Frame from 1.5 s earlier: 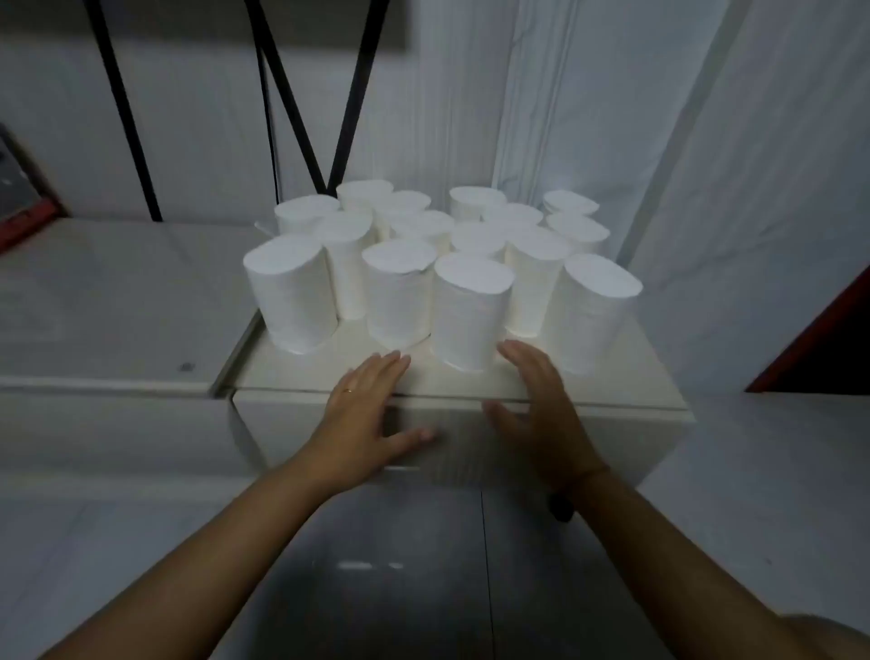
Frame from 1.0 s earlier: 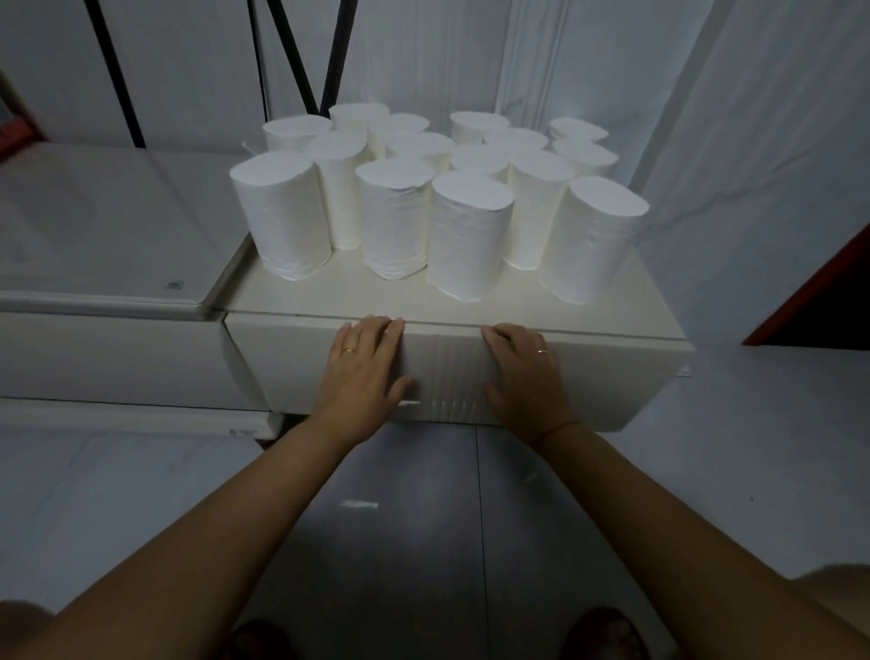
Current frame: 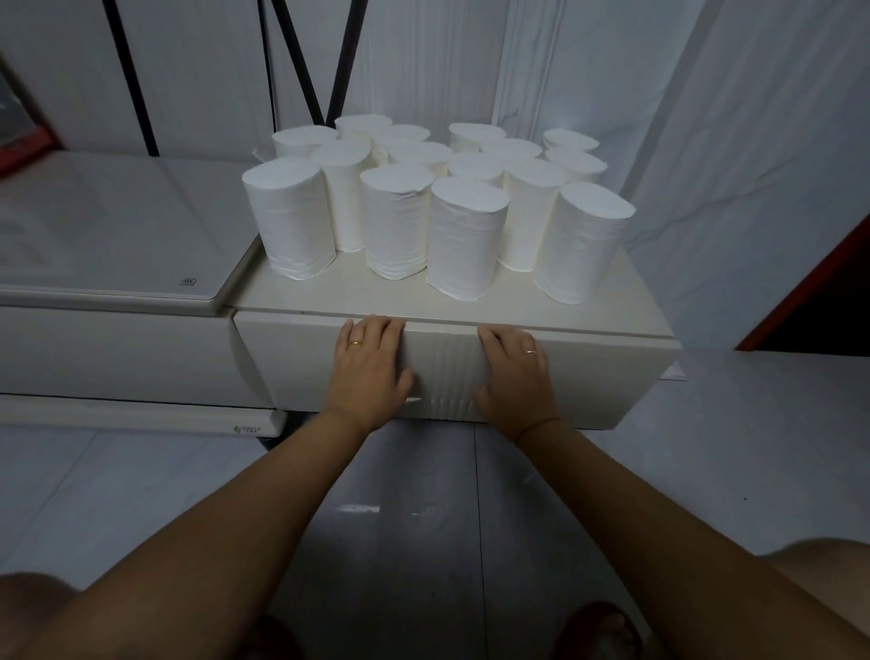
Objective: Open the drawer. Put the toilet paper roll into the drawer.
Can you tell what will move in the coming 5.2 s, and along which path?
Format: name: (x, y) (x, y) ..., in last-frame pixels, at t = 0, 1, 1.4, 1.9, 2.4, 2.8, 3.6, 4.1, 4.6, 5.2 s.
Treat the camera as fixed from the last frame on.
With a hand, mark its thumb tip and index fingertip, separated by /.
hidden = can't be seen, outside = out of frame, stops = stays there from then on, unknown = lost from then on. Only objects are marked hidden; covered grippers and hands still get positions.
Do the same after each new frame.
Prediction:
wooden drawer with pale front: (444, 373) (443, 370) (444, 372) (443, 377) (443, 386) (441, 417) (443, 453) (446, 466) (438, 470) (438, 470)
left hand: (408, 366)/(399, 321) (409, 364)/(398, 319) (410, 365)/(398, 318) (407, 366)/(399, 322) (411, 423)/(396, 351) (391, 482)/(390, 401) (383, 521)/(389, 472) (383, 535)/(393, 529) (380, 500)/(388, 461) (297, 350)/(303, 318)
right hand: (485, 382)/(485, 329) (475, 386)/(481, 329) (480, 382)/(483, 324) (475, 383)/(485, 337) (472, 434)/(481, 357) (479, 496)/(483, 412) (472, 599)/(491, 493) outside/(492, 562) (428, 539)/(428, 456) (316, 292)/(308, 230)

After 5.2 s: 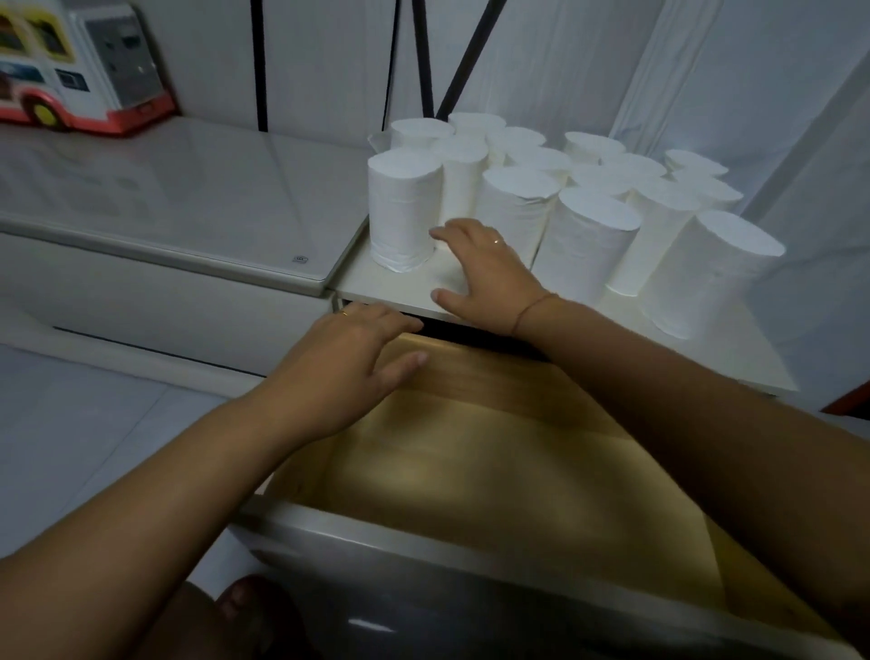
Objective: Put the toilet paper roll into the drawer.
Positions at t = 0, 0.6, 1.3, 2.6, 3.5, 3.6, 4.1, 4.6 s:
white toilet paper roll: (404, 210) (401, 211) (401, 293) (398, 366) (399, 364) (400, 366) (396, 364) (383, 358)
white toilet paper roll: (515, 211) (515, 211) (515, 211) (515, 211) (504, 227) (504, 230) (456, 306) (428, 400)
left hand: (427, 352)/(428, 317) (399, 401)/(401, 331) (400, 342)/(361, 242) (390, 410)/(400, 338) (402, 408)/(401, 336) (404, 408)/(403, 335) (408, 410)/(401, 339) (379, 374)/(385, 334)
right hand: (433, 291)/(433, 225) (409, 228)/(392, 148) (393, 330)/(410, 245) (397, 354)/(417, 312) (510, 247)/(498, 169) (506, 252)/(495, 173) (459, 335)/(456, 249) (416, 423)/(423, 335)

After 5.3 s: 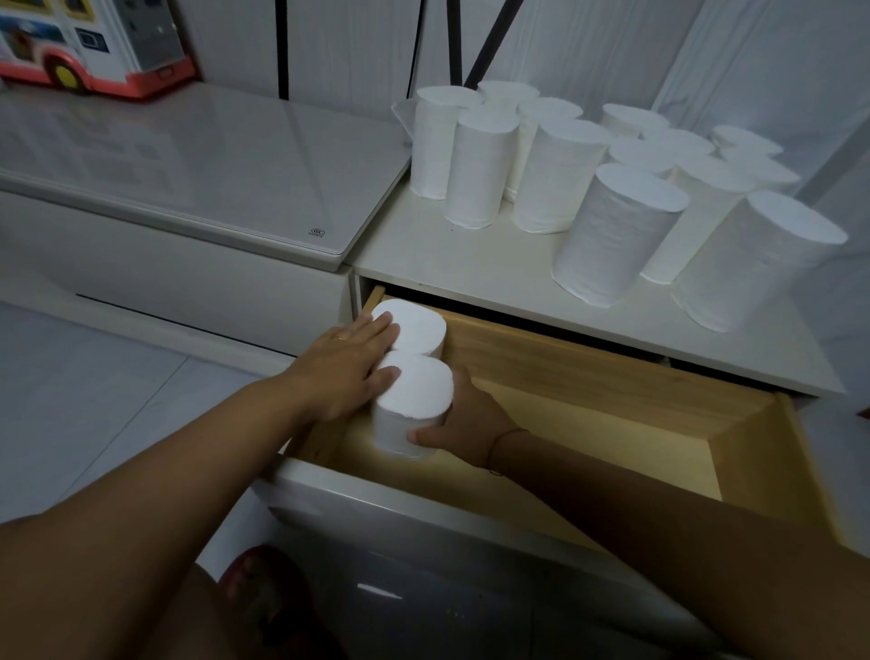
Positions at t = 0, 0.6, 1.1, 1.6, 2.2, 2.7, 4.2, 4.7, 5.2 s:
white toilet paper roll: (412, 336) (418, 335) (419, 333) (419, 333) (415, 332) (415, 334) (418, 332) (412, 310) (412, 310)
white toilet paper roll: (411, 403) (397, 400) (404, 403) (404, 406) (401, 407) (401, 401) (410, 391) (409, 348) (409, 348)
white toilet paper roll: (617, 235) (617, 235) (614, 242) (618, 238) (492, 398) (422, 450) (374, 444) (374, 452) (374, 452)
left hand: (396, 364)/(399, 317) (407, 367)/(409, 318) (415, 368)/(417, 318) (416, 369)/(418, 318) (409, 365)/(414, 322) (413, 380)/(413, 328) (418, 386)/(415, 326) (447, 391)/(438, 321) (441, 373)/(436, 310)
right hand: (405, 431)/(434, 364) (456, 327)/(452, 313) (567, 231)/(613, 168) (587, 226)/(643, 173) (472, 406)/(484, 326) (413, 482)/(415, 399) (395, 414)/(399, 421) (524, 212)/(541, 161) (465, 160)/(497, 92)

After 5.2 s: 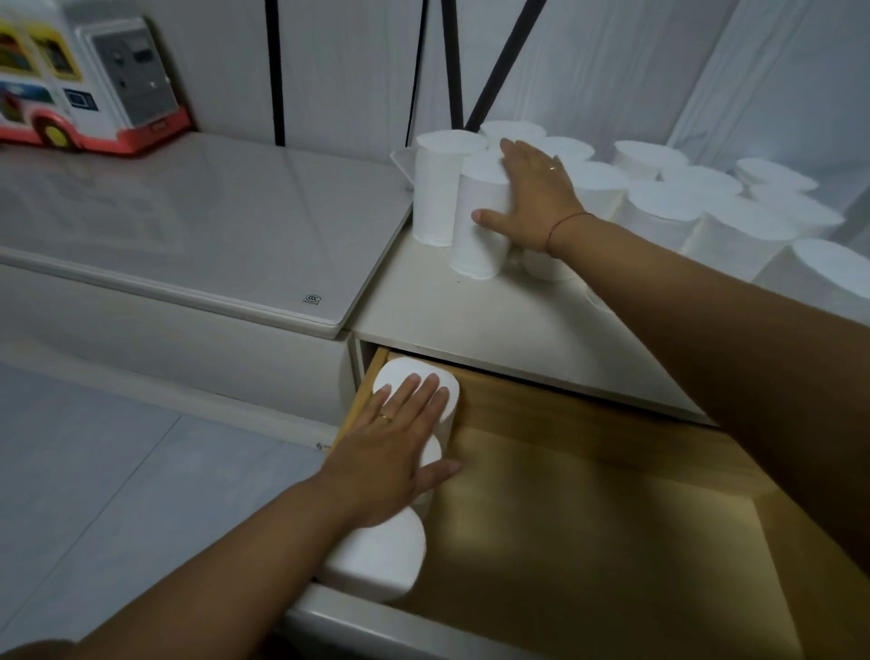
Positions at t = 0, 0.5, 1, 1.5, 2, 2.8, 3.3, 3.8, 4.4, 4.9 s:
white toilet paper roll: (481, 218) (486, 220) (493, 246) (512, 342) (492, 432) (501, 438) (499, 419) stops
white toilet paper roll: (440, 186) (440, 186) (440, 186) (440, 186) (440, 186) (440, 186) (440, 186) (442, 189) (469, 209) (505, 354)
left hand: (455, 460)/(446, 381) (461, 451)/(452, 376) (468, 452)/(451, 377) (465, 457)/(451, 381) (466, 471)/(445, 383) (483, 457)/(478, 377) (486, 400)/(476, 321) (455, 358)/(446, 294) (477, 408)/(471, 335) (449, 484)/(442, 398)
right hand: (473, 211)/(505, 138) (467, 219)/(500, 144) (479, 237)/(511, 184) (520, 351)/(513, 264) (504, 462)/(499, 378) (491, 388)/(500, 353) (465, 203)/(480, 139) (430, 191)/(444, 123) (462, 228)/(483, 155) (495, 366)/(516, 275)

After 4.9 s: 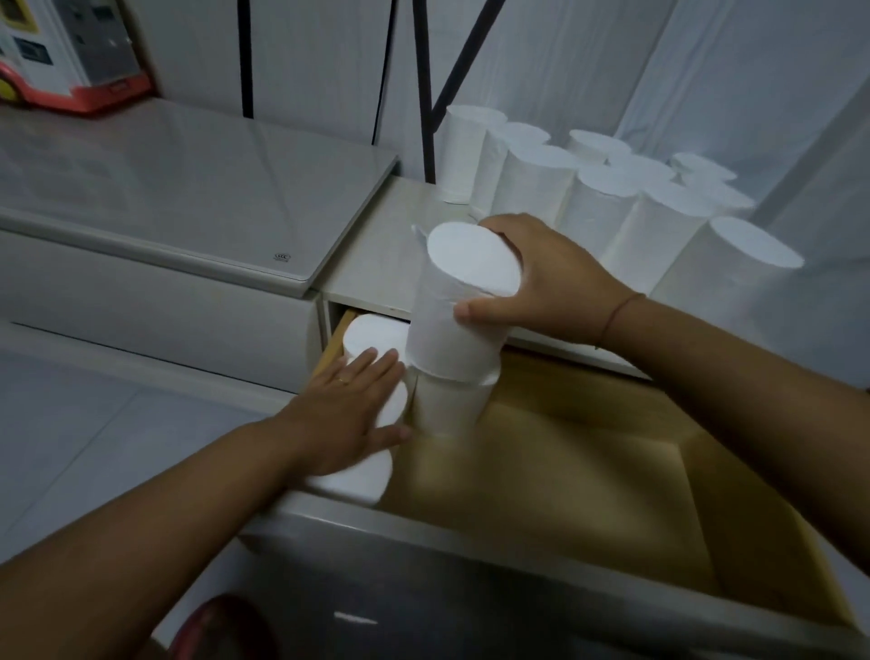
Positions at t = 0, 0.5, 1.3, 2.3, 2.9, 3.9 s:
white toilet paper roll: (461, 299) (448, 416) (442, 423) (456, 423) stops
white toilet paper roll: (531, 184) (531, 184) (531, 184) (531, 184) (524, 199) (546, 388)
left hand: (411, 424)/(405, 352) (418, 451)/(404, 356) (421, 432)/(417, 355) (460, 377)/(453, 310) (481, 382)/(478, 310) (436, 439)/(441, 365)
right hand: (451, 307)/(472, 231) (447, 446)/(460, 363) (436, 455)/(459, 363) (501, 291)/(499, 249) (505, 208)/(532, 142) (548, 412)/(543, 324)

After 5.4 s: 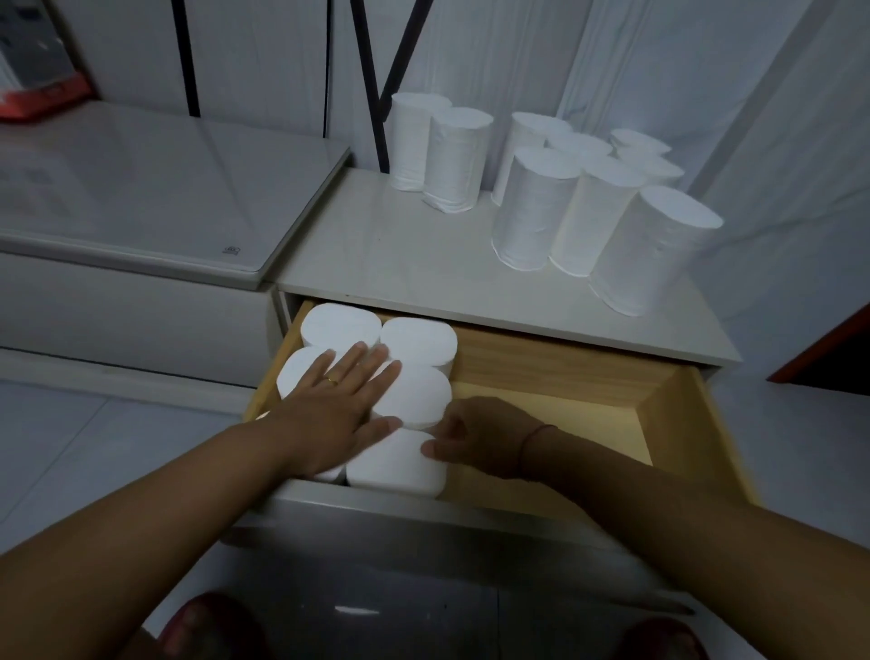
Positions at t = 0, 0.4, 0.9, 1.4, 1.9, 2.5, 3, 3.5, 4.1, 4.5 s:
white toilet paper roll: (533, 208) (533, 208) (525, 212) (513, 224) (527, 303) (498, 359) (493, 365) (490, 377) (492, 376) (491, 368)
left hand: (396, 416)/(400, 352) (437, 375)/(437, 312) (455, 342)/(451, 286) (456, 363)/(455, 305) (449, 409)/(447, 344) (447, 408)/(446, 346) (450, 410)/(448, 347) (450, 414)/(447, 350) (474, 401)/(477, 345) (462, 342)/(458, 289)
right hand: (420, 440)/(433, 442) (505, 236)/(524, 188) (504, 189)/(540, 151) (498, 227)/(532, 164) (518, 324)/(524, 233) (492, 378)/(496, 304) (483, 385)/(499, 321) (495, 394)/(518, 356) (503, 400)/(506, 366) (485, 252)/(494, 232)

